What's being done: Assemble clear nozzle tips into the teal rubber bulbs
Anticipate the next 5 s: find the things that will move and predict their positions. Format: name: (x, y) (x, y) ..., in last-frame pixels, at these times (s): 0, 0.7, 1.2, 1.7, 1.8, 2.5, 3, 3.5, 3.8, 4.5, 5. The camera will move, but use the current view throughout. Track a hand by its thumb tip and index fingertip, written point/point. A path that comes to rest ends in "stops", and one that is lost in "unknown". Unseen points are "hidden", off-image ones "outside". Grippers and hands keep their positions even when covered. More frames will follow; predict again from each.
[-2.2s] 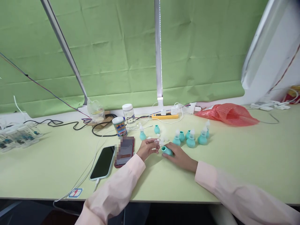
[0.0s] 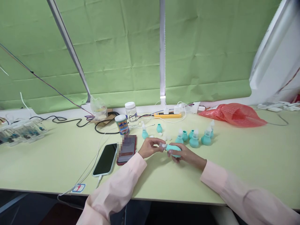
teal rubber bulb: (174, 151) (174, 151) (174, 151) (173, 150) (173, 150) (168, 145) (170, 146) (176, 148) (178, 148) (176, 151) (175, 153)
clear plastic nozzle: (164, 146) (164, 147) (164, 148) (163, 146) (163, 146) (160, 142) (160, 142) (165, 143) (168, 144) (169, 147) (167, 148)
left hand: (165, 150)/(166, 145) (165, 151)/(167, 145) (165, 151)/(167, 146) (164, 150)/(166, 145) (164, 150)/(165, 144) (162, 145)/(162, 141) (162, 145)/(162, 140) (153, 147)/(157, 142) (161, 147)/(164, 140) (164, 145)/(163, 144) (164, 144)/(164, 145)
right hand: (171, 152)/(168, 152) (173, 151)/(168, 150) (174, 151)/(167, 148) (177, 148)/(168, 145) (176, 148)/(169, 143) (174, 149)/(172, 145) (171, 153)/(169, 141) (175, 151)/(171, 144) (176, 151)/(173, 145) (171, 149)/(173, 153) (170, 152)/(169, 150)

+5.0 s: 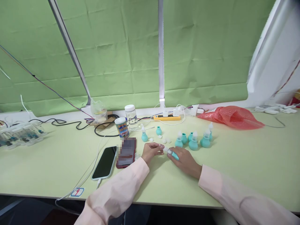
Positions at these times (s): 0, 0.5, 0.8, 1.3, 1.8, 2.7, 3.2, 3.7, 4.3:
teal rubber bulb: (175, 156) (175, 156) (176, 157) (178, 162) (180, 154) (180, 151) (180, 151) (171, 160) (174, 154)
clear plastic nozzle: (166, 151) (167, 151) (167, 151) (167, 153) (174, 144) (181, 141) (181, 141) (176, 145) (170, 149)
left hand: (163, 147)/(163, 147) (164, 147)/(164, 149) (164, 147)/(164, 148) (166, 149)/(168, 155) (159, 142)/(164, 143) (156, 146)/(159, 142) (152, 153)/(157, 147) (148, 150)/(152, 147) (152, 149)/(156, 147)
right hand: (170, 154)/(168, 153) (168, 154)/(168, 155) (168, 153)/(169, 159) (168, 153)/(170, 160) (173, 147)/(174, 150) (178, 144)/(178, 136) (178, 144)/(179, 136) (172, 153)/(170, 152) (171, 154)/(169, 147)

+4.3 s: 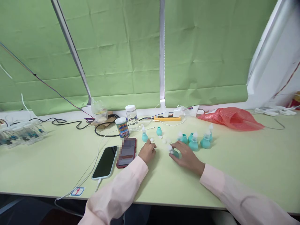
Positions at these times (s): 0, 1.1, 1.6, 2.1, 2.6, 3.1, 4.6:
teal rubber bulb: (174, 154) (173, 150) (173, 148) stops
clear plastic nozzle: (171, 149) (172, 142) stops
clear plastic nozzle: hidden hidden (165, 158) (167, 158) (168, 155) (168, 155) (168, 152)
left hand: (153, 149)/(156, 148) (162, 152)/(161, 143) (161, 147)/(162, 145) (156, 150)/(159, 151) (164, 153)/(165, 151) (166, 153)/(167, 152) (168, 155)/(170, 149)
right hand: (172, 154)/(170, 147) (173, 156)/(172, 143) (169, 162)/(166, 157) (170, 162)/(167, 158) (170, 158)/(167, 154) (170, 158)/(167, 154) (171, 155)/(170, 151)

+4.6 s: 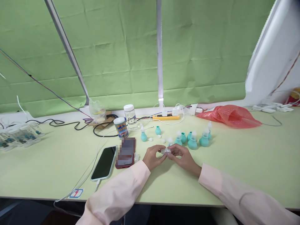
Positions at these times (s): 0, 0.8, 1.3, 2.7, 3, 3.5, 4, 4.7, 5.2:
teal rubber bulb: (158, 131) (158, 127) (152, 139) (157, 156) (158, 157) (160, 159) (160, 157) (166, 163) (168, 165)
clear plastic nozzle: (166, 151) (169, 151) (173, 146) (166, 156) (167, 157) (168, 157) (170, 154) stops
left hand: (167, 155)/(168, 148) (162, 131)/(162, 127) (155, 143)/(157, 136) (166, 162)/(163, 156) (166, 163)/(164, 156) (166, 162)/(165, 156) (168, 161)/(164, 149) (151, 145)/(157, 138) (152, 145)/(159, 140)
right hand: (169, 155)/(168, 151) (172, 153)/(172, 150) (175, 149)/(174, 147) (168, 159)/(165, 156) (168, 160)/(164, 157) (169, 157)/(166, 158) (167, 160)/(166, 155) (170, 160)/(171, 156) (170, 161)/(173, 157)

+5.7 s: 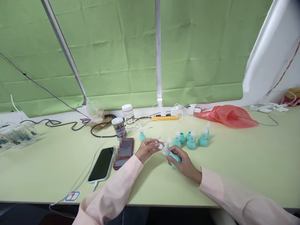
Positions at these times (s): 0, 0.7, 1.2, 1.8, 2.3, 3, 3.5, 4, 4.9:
teal rubber bulb: (175, 159) (177, 158) (176, 160) (176, 162) (178, 159) (177, 159) (179, 155) (183, 154) (185, 151)
clear plastic nozzle: (166, 151) (166, 151) (165, 153) (165, 156) (165, 155) (164, 156) (166, 152) (182, 142) (185, 143)
clear plastic nozzle: hidden hidden hidden hidden hidden hidden hidden (135, 154) (161, 153)
small translucent nozzle tip: (160, 146) (162, 148) (162, 151) (160, 154) (160, 154) (160, 155) (162, 151) (181, 137) (186, 139)
left hand: (159, 146)/(159, 142) (161, 147)/(162, 145) (161, 150)/(163, 150) (161, 156)/(163, 153) (161, 155)/(163, 153) (162, 156)/(164, 154) (160, 152)/(162, 140) (134, 160)/(140, 150) (164, 159)/(160, 151)
right hand: (169, 157)/(169, 154) (169, 157)/(169, 153) (170, 160)/(169, 155) (171, 162)/(168, 155) (170, 160)/(169, 156) (168, 160)/(168, 157) (172, 157)/(169, 153) (181, 147)/(183, 146) (173, 160)/(173, 151)

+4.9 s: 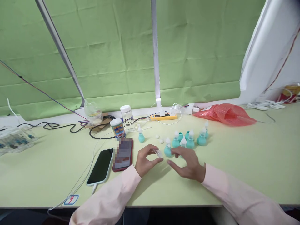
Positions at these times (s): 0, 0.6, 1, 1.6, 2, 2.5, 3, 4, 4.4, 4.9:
clear plastic nozzle: (159, 154) (166, 164) (165, 162) (166, 159) (166, 160) (167, 159) (166, 167) (166, 159) (167, 158) (170, 149)
teal rubber bulb: (180, 137) (180, 137) (180, 137) (180, 137) (180, 137) (180, 137) (180, 137) (167, 145) (158, 151) (165, 161)
left hand: (162, 159)/(158, 151) (152, 153)/(152, 151) (155, 152)/(156, 153) (163, 160)/(166, 158) (164, 165)/(167, 158) (162, 163)/(169, 154) (183, 128)/(186, 127) (164, 137)/(165, 140) (154, 144)/(152, 148) (169, 166)/(166, 157)
right hand: (172, 160)/(172, 151) (166, 166)/(163, 163) (164, 166)/(162, 162) (165, 162)/(163, 159) (165, 162)/(163, 158) (166, 161)/(165, 158) (166, 169)/(165, 166) (166, 163)/(164, 160) (166, 162)/(166, 161) (170, 153)/(167, 146)

